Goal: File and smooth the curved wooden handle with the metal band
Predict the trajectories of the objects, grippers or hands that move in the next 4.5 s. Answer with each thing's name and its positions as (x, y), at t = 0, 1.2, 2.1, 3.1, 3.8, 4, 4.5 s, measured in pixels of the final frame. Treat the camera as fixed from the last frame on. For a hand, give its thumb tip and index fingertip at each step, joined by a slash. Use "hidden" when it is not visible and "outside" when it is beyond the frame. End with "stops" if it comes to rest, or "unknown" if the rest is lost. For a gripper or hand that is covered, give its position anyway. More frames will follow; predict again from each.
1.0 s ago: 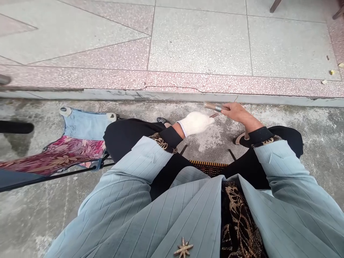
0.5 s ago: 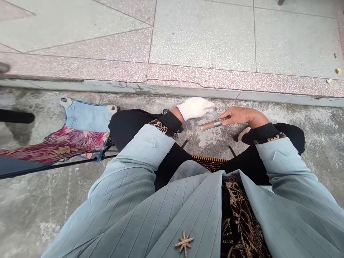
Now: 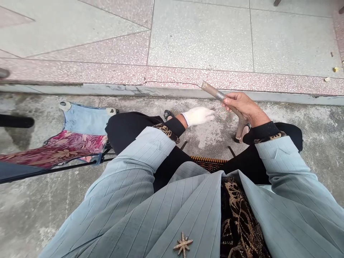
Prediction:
curved wooden handle with metal band: (228, 102) (226, 114) (226, 107) (230, 98) (226, 113) (226, 118) (227, 108)
left hand: (214, 116)/(211, 118) (210, 113)/(208, 115) (212, 118)/(210, 119) (212, 112)/(210, 115) (213, 114)/(210, 113) (211, 109)/(208, 109) (215, 112)/(214, 114)
right hand: (221, 100)/(220, 103) (222, 119)/(215, 116) (220, 110)/(222, 110) (224, 96)/(224, 98) (224, 116)/(225, 117) (223, 122)/(222, 124) (225, 111)/(222, 111)

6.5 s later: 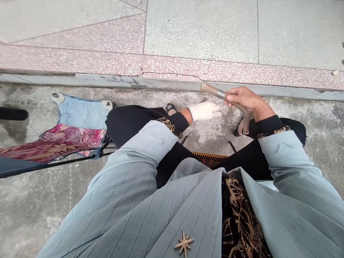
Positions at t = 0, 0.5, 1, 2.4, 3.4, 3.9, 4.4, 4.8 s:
curved wooden handle with metal band: (229, 99) (229, 98) (226, 113) (237, 91) (229, 114) (233, 102) (232, 97) (228, 114)
thin reddish-brown stick tool: hidden hidden hidden (199, 103) (182, 118) (183, 106) stops
left hand: (221, 114)/(216, 116) (218, 113)/(214, 113) (215, 107)/(211, 108) (221, 111)/(217, 113) (211, 98)/(210, 98) (216, 109)/(213, 111) (221, 112)/(216, 115) (216, 103)/(216, 104)
right hand: (222, 97)/(223, 101) (223, 100)/(224, 103) (223, 117)/(226, 118) (229, 92)/(232, 94) (227, 119)/(226, 119) (229, 106)/(227, 106) (228, 99)/(228, 100) (226, 117)/(227, 119)

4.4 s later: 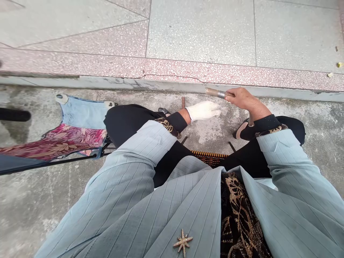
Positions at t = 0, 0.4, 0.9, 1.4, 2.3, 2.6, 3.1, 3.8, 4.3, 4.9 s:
curved wooden handle with metal band: (230, 97) (227, 113) (226, 111) (232, 93) (235, 90) (237, 84) (228, 107) (232, 101) (233, 94) (229, 113)
thin reddish-brown stick tool: (183, 106) (182, 106) (182, 105) (182, 105) (186, 108) (186, 108) (187, 114) (184, 112) (183, 111) (187, 119)
left hand: (220, 112)/(215, 115) (215, 103)/(215, 104) (213, 98)/(213, 99) (225, 108)/(218, 114) (222, 105)/(221, 113) (219, 105)/(219, 110) (214, 100)/(212, 99) (219, 110)/(219, 110) (220, 109)/(217, 113) (213, 102)/(213, 102)
right hand: (226, 99)/(226, 101) (225, 116)/(225, 118) (224, 116)/(221, 117) (225, 95)/(229, 98) (230, 91)/(232, 93) (231, 86)/(231, 88) (227, 111)/(227, 111) (230, 107)/(224, 102) (229, 97)/(228, 97) (229, 118)/(225, 118)

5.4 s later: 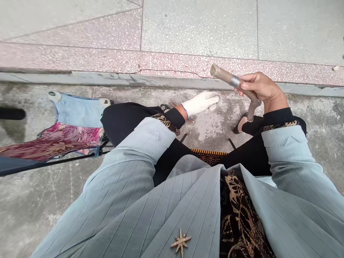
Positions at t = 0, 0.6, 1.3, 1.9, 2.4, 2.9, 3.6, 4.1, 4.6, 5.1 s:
curved wooden handle with metal band: (241, 85) (235, 87) (232, 106) (236, 87) (229, 110) (233, 91) (228, 109) (236, 86) (231, 99) (236, 103)
thin reddish-brown stick tool: hidden hidden (189, 116) (193, 117) (191, 115) (195, 117) (188, 125) (191, 124) (190, 123) (191, 119)
left hand: (224, 99)/(221, 107) (224, 103)/(221, 110) (216, 99)/(215, 102) (221, 103)/(220, 110) (212, 101)/(213, 103) (219, 104)/(217, 109) (211, 100)/(210, 100) (221, 108)/(222, 112) (215, 107)/(212, 108) (216, 102)/(216, 103)
right hand: (237, 85)/(235, 85) (231, 90)/(231, 90) (229, 113)/(222, 109) (229, 88)/(229, 89) (227, 114)/(223, 114) (225, 92)/(224, 92) (226, 114)/(220, 113) (227, 85)/(230, 90) (227, 103)/(226, 102) (230, 109)/(225, 107)

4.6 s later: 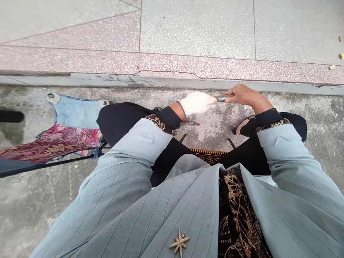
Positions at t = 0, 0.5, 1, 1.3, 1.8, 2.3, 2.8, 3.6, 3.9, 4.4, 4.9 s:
curved wooden handle with metal band: (229, 98) (234, 102) (236, 83) (232, 95) (232, 104) (232, 89) (227, 109) (233, 87) (226, 104) (229, 98) (230, 93)
left hand: (214, 106)/(210, 108) (214, 102)/(215, 103) (221, 109)/(220, 111) (217, 107)/(214, 109) (214, 105)/(214, 105) (221, 108)/(220, 111) (214, 102)/(212, 104) (217, 104)/(214, 104) (211, 93)/(212, 93) (213, 95)/(212, 100) (218, 105)/(215, 110)
right hand: (225, 102)/(224, 101) (228, 107)/(223, 106) (226, 82)/(228, 85) (227, 100)/(227, 98) (228, 110)/(221, 107) (222, 89)/(223, 89) (224, 114)/(219, 112) (227, 90)/(227, 89) (223, 109)/(220, 108) (223, 103)/(219, 99) (223, 96)/(226, 95)

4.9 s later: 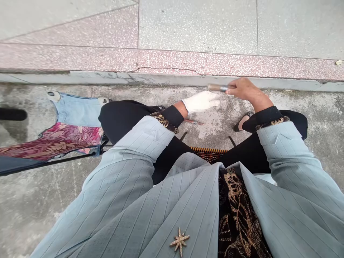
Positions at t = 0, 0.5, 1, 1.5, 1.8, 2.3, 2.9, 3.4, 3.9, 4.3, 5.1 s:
curved wooden handle with metal band: (231, 90) (237, 89) (237, 81) (227, 106) (227, 104) (236, 81) (229, 107) (238, 79) (229, 106) (244, 74) (222, 87)
left hand: (219, 102)/(216, 108) (217, 95)/(215, 100) (220, 103)/(217, 108) (215, 99)/(215, 101) (215, 98)/(214, 102) (223, 103)/(221, 109) (217, 100)/(216, 104) (225, 103)/(222, 109) (222, 106)/(217, 110) (224, 95)/(219, 103) (206, 69)/(208, 71)
right hand: (224, 94)/(227, 92) (229, 92)/(225, 91) (225, 82)/(227, 83) (223, 111)/(221, 110) (223, 109)/(221, 106) (226, 77)/(227, 83) (226, 114)/(224, 113) (228, 75)/(231, 81) (227, 112)/(225, 108) (237, 71)/(235, 77) (218, 93)/(215, 94)

